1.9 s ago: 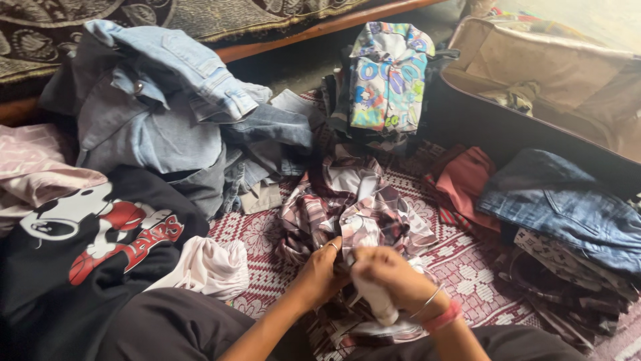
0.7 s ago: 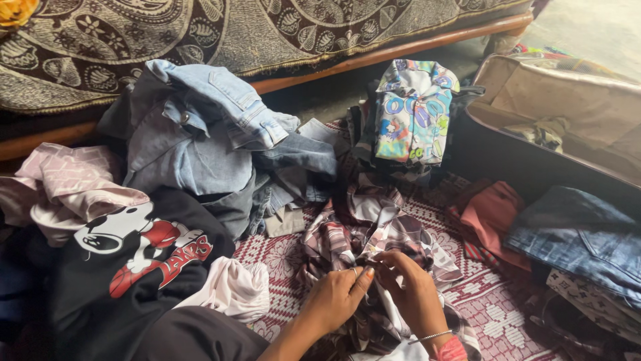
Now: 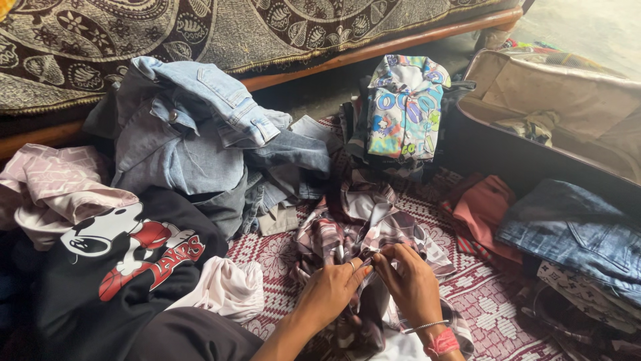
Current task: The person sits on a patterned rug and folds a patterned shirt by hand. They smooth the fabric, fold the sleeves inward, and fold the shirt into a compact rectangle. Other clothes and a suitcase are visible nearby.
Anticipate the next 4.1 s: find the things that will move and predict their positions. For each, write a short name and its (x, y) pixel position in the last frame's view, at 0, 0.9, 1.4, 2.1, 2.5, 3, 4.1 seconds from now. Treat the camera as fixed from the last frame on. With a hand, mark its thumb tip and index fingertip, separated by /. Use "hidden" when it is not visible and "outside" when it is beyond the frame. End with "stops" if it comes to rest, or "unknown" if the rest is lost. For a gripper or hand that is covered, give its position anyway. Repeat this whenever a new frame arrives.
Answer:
left hand: (368, 269)/(359, 274) (369, 281)/(362, 275) (368, 273)/(354, 259) (326, 246)/(327, 259) (323, 329)/(316, 316) (343, 299)/(334, 281) (340, 275)/(343, 269)
right hand: (376, 259)/(384, 255) (370, 274)/(372, 272) (376, 260)/(376, 261) (422, 270)/(418, 261) (355, 304)/(357, 288) (354, 281)/(356, 275) (362, 270)/(360, 273)

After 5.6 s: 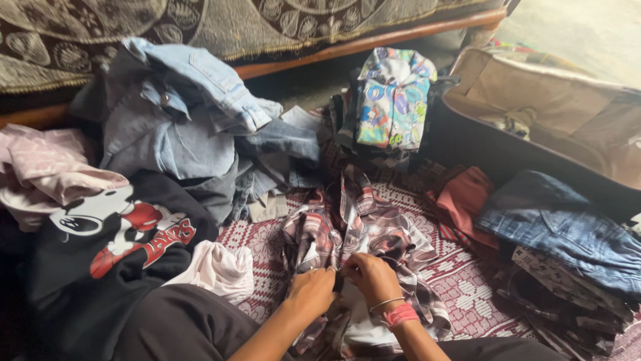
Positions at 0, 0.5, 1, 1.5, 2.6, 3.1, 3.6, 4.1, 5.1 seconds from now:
maroon and white plaid shirt: (356, 253) (355, 266) (353, 264) (348, 265) (350, 260) (349, 264) stops
left hand: (335, 295)/(329, 275) (345, 282)/(345, 275) (330, 282)/(342, 271) (329, 281)/(338, 270) (333, 281)/(325, 276) (333, 291)/(336, 285) (267, 265)/(266, 266) (343, 265)/(342, 260) (342, 269)/(343, 265)
right hand: (346, 273)/(350, 267) (351, 278)/(358, 271) (355, 273)/(356, 274) (354, 272)/(354, 275) (363, 264)/(373, 262) (381, 276)/(381, 282) (369, 271)/(368, 274) (351, 273)/(355, 275) (355, 274)/(357, 273)

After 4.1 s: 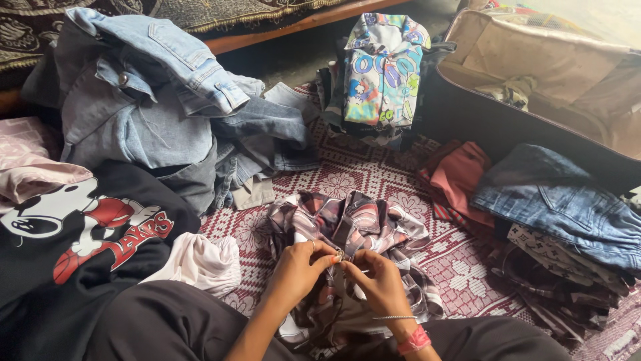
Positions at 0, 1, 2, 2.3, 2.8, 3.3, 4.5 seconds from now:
left hand: (335, 258)/(334, 253) (334, 262)/(336, 258) (337, 244)/(332, 252) (339, 246)/(334, 253) (341, 244)/(350, 251) (339, 243)/(342, 249) (330, 257)/(325, 255)
right hand: (344, 266)/(348, 267) (348, 265)/(351, 264) (342, 261)/(345, 253) (350, 254)/(345, 251) (355, 252)/(353, 246) (352, 254)/(352, 245) (347, 258)/(344, 255)

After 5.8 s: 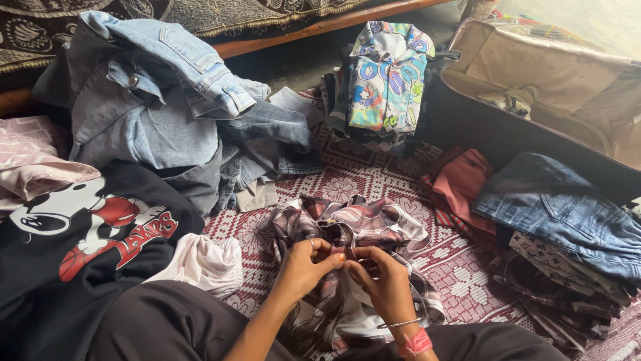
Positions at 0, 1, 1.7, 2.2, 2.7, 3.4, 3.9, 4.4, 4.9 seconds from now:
left hand: (340, 257)/(338, 256) (354, 264)/(348, 261) (339, 248)/(338, 248) (345, 253)/(349, 250) (345, 257)/(343, 254) (346, 258)/(343, 255) (352, 259)/(345, 254) (355, 259)/(343, 255) (348, 255)/(334, 258)
right hand: (350, 263)/(353, 254) (359, 264)/(368, 255) (361, 253)/(362, 250) (362, 255)/(358, 253) (355, 262)/(354, 257) (356, 261)/(362, 252) (362, 256)/(367, 246) (363, 253)/(366, 245) (357, 263)/(361, 251)

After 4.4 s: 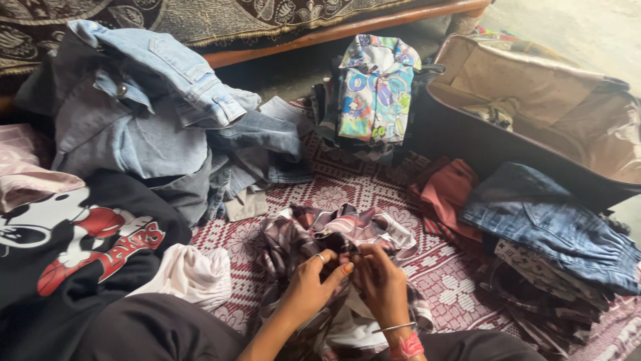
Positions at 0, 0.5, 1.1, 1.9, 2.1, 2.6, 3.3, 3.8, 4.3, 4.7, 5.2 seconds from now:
maroon and white plaid shirt: (340, 275) (340, 276) (340, 277) (340, 275) (335, 276) (338, 275) (341, 274) (363, 277) (367, 289) (350, 280) (339, 276)
left hand: (348, 267)/(336, 263) (340, 262)/(327, 265) (340, 256)/(327, 263) (302, 232)/(312, 244) (282, 222)/(292, 235) (324, 274)/(305, 263) (309, 235)/(312, 226) (353, 267)/(340, 252) (339, 254)/(342, 259) (316, 248)/(326, 248) (316, 244)/(328, 250)
right hand: (356, 261)/(358, 253) (350, 270)/(353, 258) (352, 257)/(353, 246) (340, 263)/(345, 251) (339, 263)/(347, 254) (344, 260)/(354, 254) (364, 245)/(361, 246) (395, 236)/(388, 238) (402, 253)/(405, 248) (369, 255)/(376, 245) (356, 255)/(353, 249)

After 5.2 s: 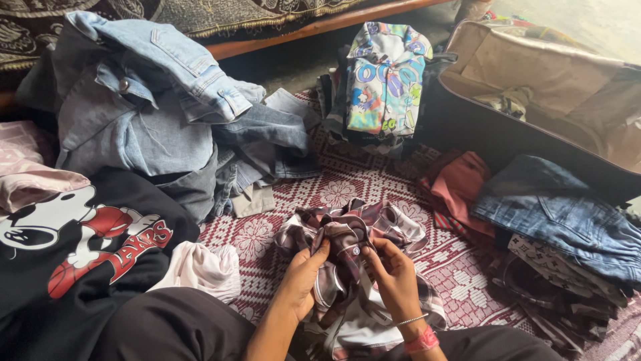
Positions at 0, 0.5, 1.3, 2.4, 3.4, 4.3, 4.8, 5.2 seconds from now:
left hand: (325, 242)/(337, 247) (324, 241)/(334, 243) (344, 259)/(344, 257) (342, 262)/(334, 254) (343, 262)/(333, 251) (341, 261)/(331, 251) (347, 262)/(343, 250) (347, 262)/(343, 248)
right hand: (365, 252)/(363, 246) (365, 251)/(369, 243) (353, 268)/(362, 254) (355, 260)/(367, 259) (355, 259)/(362, 252) (348, 269)/(358, 255) (370, 258)/(375, 241) (369, 253)/(377, 244)

